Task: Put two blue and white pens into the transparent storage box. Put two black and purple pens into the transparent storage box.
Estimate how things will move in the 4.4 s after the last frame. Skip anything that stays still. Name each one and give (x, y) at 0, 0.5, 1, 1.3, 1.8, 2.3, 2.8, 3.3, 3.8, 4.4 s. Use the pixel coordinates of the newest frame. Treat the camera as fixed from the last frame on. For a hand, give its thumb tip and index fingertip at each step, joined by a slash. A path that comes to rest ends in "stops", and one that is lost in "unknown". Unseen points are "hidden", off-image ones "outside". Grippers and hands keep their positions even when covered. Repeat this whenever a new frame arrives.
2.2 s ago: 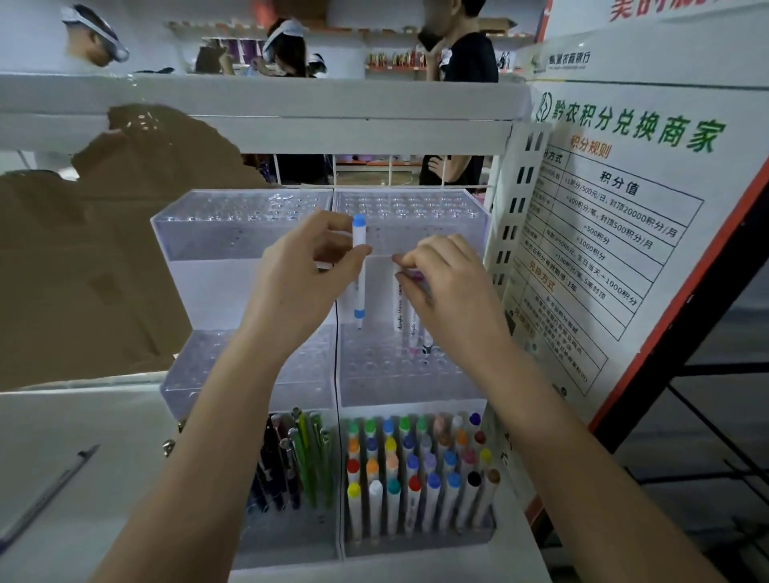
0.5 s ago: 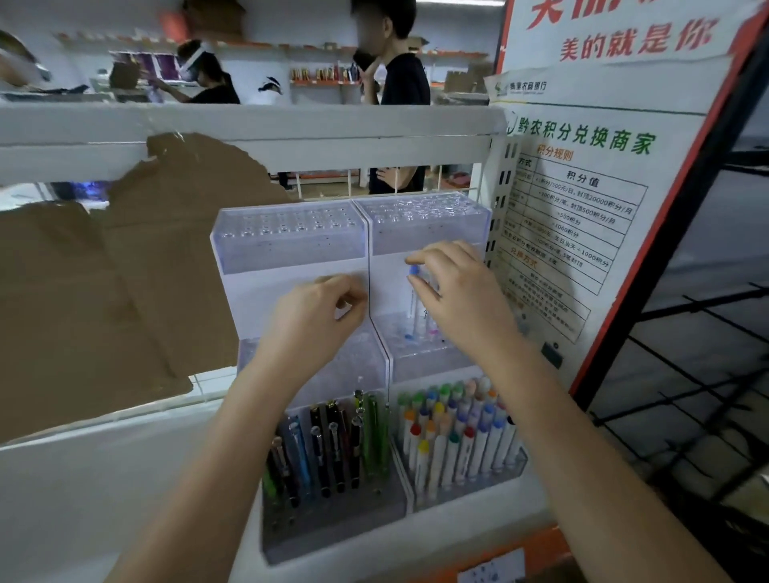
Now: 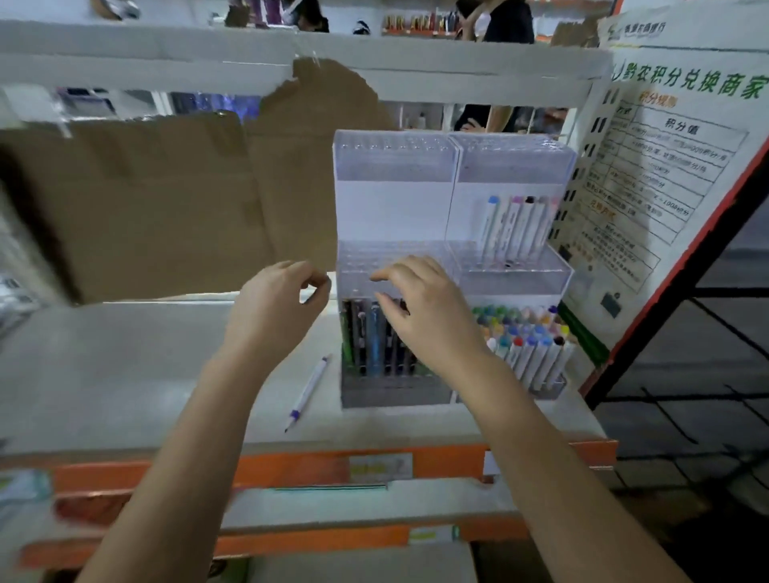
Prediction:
white marker with purple cap: (308, 392) (289, 378) (276, 369) (180, 365) (98, 377) (145, 318) (415, 320) (542, 241) (508, 187) (487, 228)
white marker with black cap: hidden outside outside outside outside (77, 301) (311, 284) (449, 214) (458, 176) (467, 183)
left hand: (321, 282)/(323, 283) (210, 376)/(219, 376) (90, 413)/(105, 412) outside/(14, 412) outside/(11, 375) (142, 281)/(131, 274) (370, 249)/(370, 240) (471, 185)/(471, 171) (468, 158)/(467, 143) (468, 168)/(469, 153)
right hand: (381, 293)/(378, 282) (291, 373)/(295, 358) (282, 378)/(281, 359) (186, 373)/(180, 355) (90, 354)/(76, 351) (174, 287)/(168, 275) (462, 275)/(465, 251) (577, 206)/(599, 187) (519, 173)/(532, 155) (475, 203)/(484, 205)

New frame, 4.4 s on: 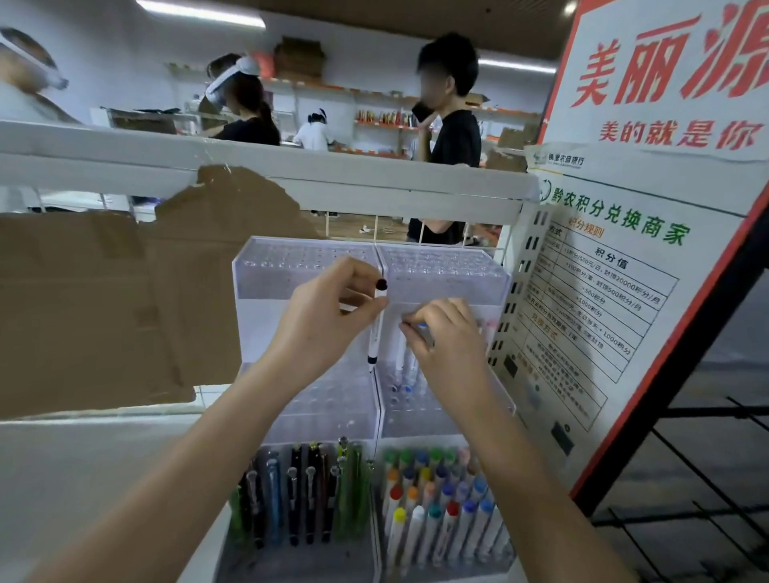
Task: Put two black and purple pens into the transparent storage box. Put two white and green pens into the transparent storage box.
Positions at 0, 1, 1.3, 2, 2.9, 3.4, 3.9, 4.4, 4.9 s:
white marker with black cap: (376, 325) (388, 352) (387, 353) (388, 345) stops
left hand: (387, 296)/(384, 283) (368, 361)/(370, 354) (367, 357)/(367, 352) (143, 421)/(145, 416) outside outside outside outside outside
right hand: (404, 323)/(414, 326) (385, 328)/(392, 322) (393, 322)/(394, 318) (204, 415)/(191, 401) outside outside outside outside outside

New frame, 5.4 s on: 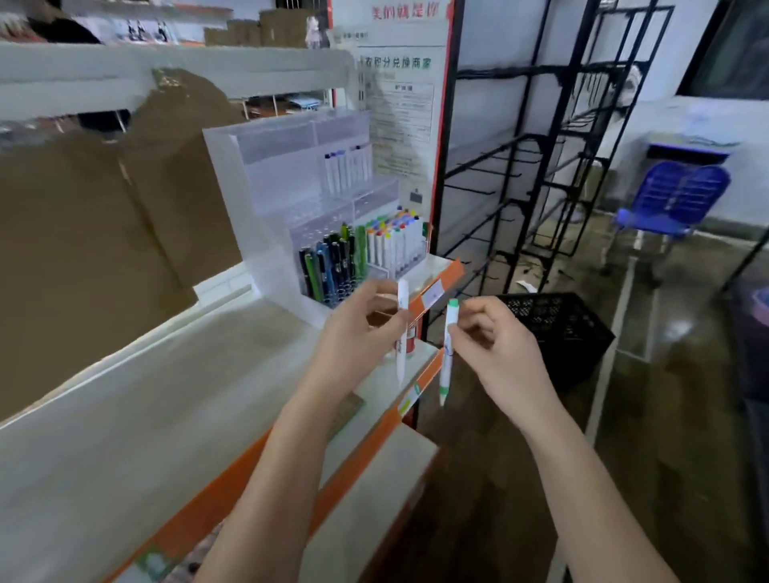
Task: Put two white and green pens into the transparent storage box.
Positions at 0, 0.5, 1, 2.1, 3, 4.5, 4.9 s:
white marker with white cap: (402, 331) (418, 183) (394, 135) (377, 145) (375, 163) hidden hidden
white marker with green cap: (447, 352) (453, 198) (422, 132) (387, 159) (386, 167) hidden hidden
left hand: (413, 307)/(410, 291) (423, 168)/(426, 154) (393, 123)/(397, 106) (378, 130)/(374, 121) (371, 174)/(370, 171) (101, 477)/(84, 476) outside
right hand: (444, 328)/(447, 311) (451, 184)/(458, 167) (419, 126)/(422, 107) (373, 140)/(377, 146) (371, 142)/(369, 140) (140, 439)/(115, 444) outside

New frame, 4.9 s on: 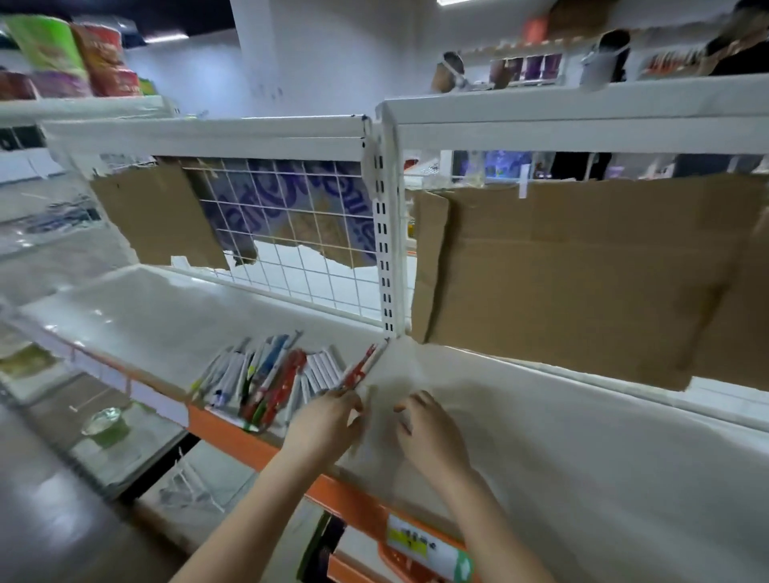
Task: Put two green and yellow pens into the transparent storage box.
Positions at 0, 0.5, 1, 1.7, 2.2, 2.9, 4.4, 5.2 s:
white marker with mint green cap: hidden hidden (338, 362) (318, 337) (334, 365) outside outside hidden
white marker with yellow cap: (362, 415) (357, 425) (360, 388) (352, 374) (352, 383) outside hidden hidden
left hand: (365, 406)/(367, 394) (322, 346)/(329, 341) (324, 351)/(337, 346) (323, 325)/(327, 323) (356, 343)/(361, 345) outside outside unknown
right hand: (397, 410)/(393, 402) (355, 389)/(369, 387) (366, 386)/(366, 388) (352, 371)/(361, 370) (372, 368)/(372, 356) outside outside outside

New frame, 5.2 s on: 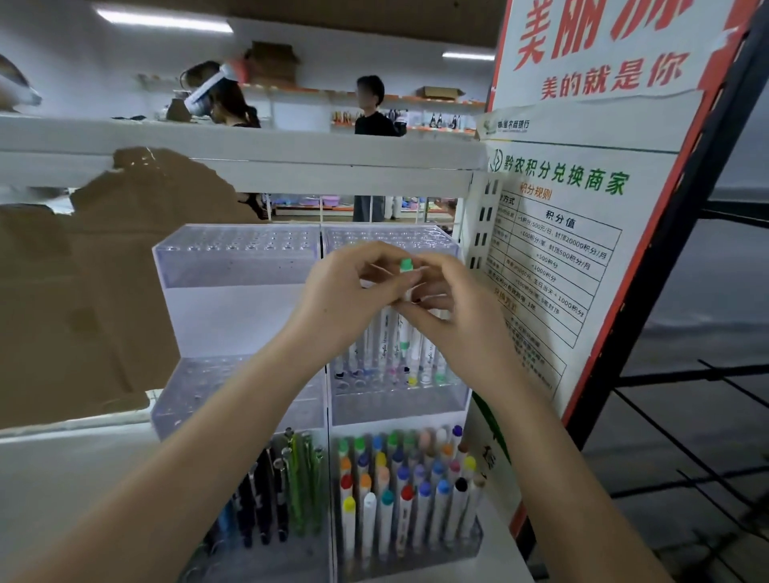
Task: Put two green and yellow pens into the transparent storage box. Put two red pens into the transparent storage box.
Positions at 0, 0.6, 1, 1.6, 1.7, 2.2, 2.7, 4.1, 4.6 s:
white marker with mint green cap: (405, 310) (405, 309) (401, 340) (394, 358) stops
left hand: (417, 272)/(419, 263) (371, 350)/(378, 345) (372, 353)/(377, 349) (348, 337)/(353, 335) (316, 340)/(318, 339) outside outside outside outside
right hand: (393, 299)/(403, 258) (391, 290)/(398, 247) (397, 302)/(397, 292) (384, 298)/(379, 289) (351, 303)/(347, 296) outside outside outside outside

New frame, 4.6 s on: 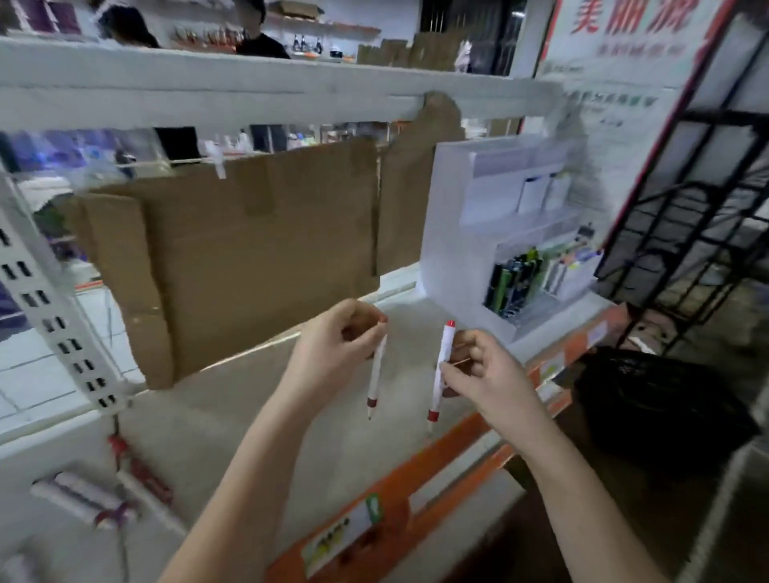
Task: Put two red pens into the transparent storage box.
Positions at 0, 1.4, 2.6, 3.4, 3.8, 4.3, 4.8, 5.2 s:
white marker with red cap: (441, 375) (585, 169) (555, 199) (575, 188) stops
white marker with dark red cap: (376, 370) (562, 174) (563, 176) (558, 176) (555, 178) (544, 202) (550, 191) (550, 191)
left hand: (382, 326)/(388, 324) (562, 151)/(575, 142) (559, 155)/(569, 148) (547, 205)/(540, 206) (544, 207)/(538, 209) (543, 206)/(538, 209) (528, 212)/(518, 213) (481, 225)/(477, 227)
right hand: (435, 363)/(439, 343) (576, 167)/(585, 144) (542, 189)/(544, 186) (557, 168)/(558, 148) (553, 169)/(555, 150) (539, 187)/(545, 185) (545, 196)/(534, 197) (517, 209)/(498, 210)

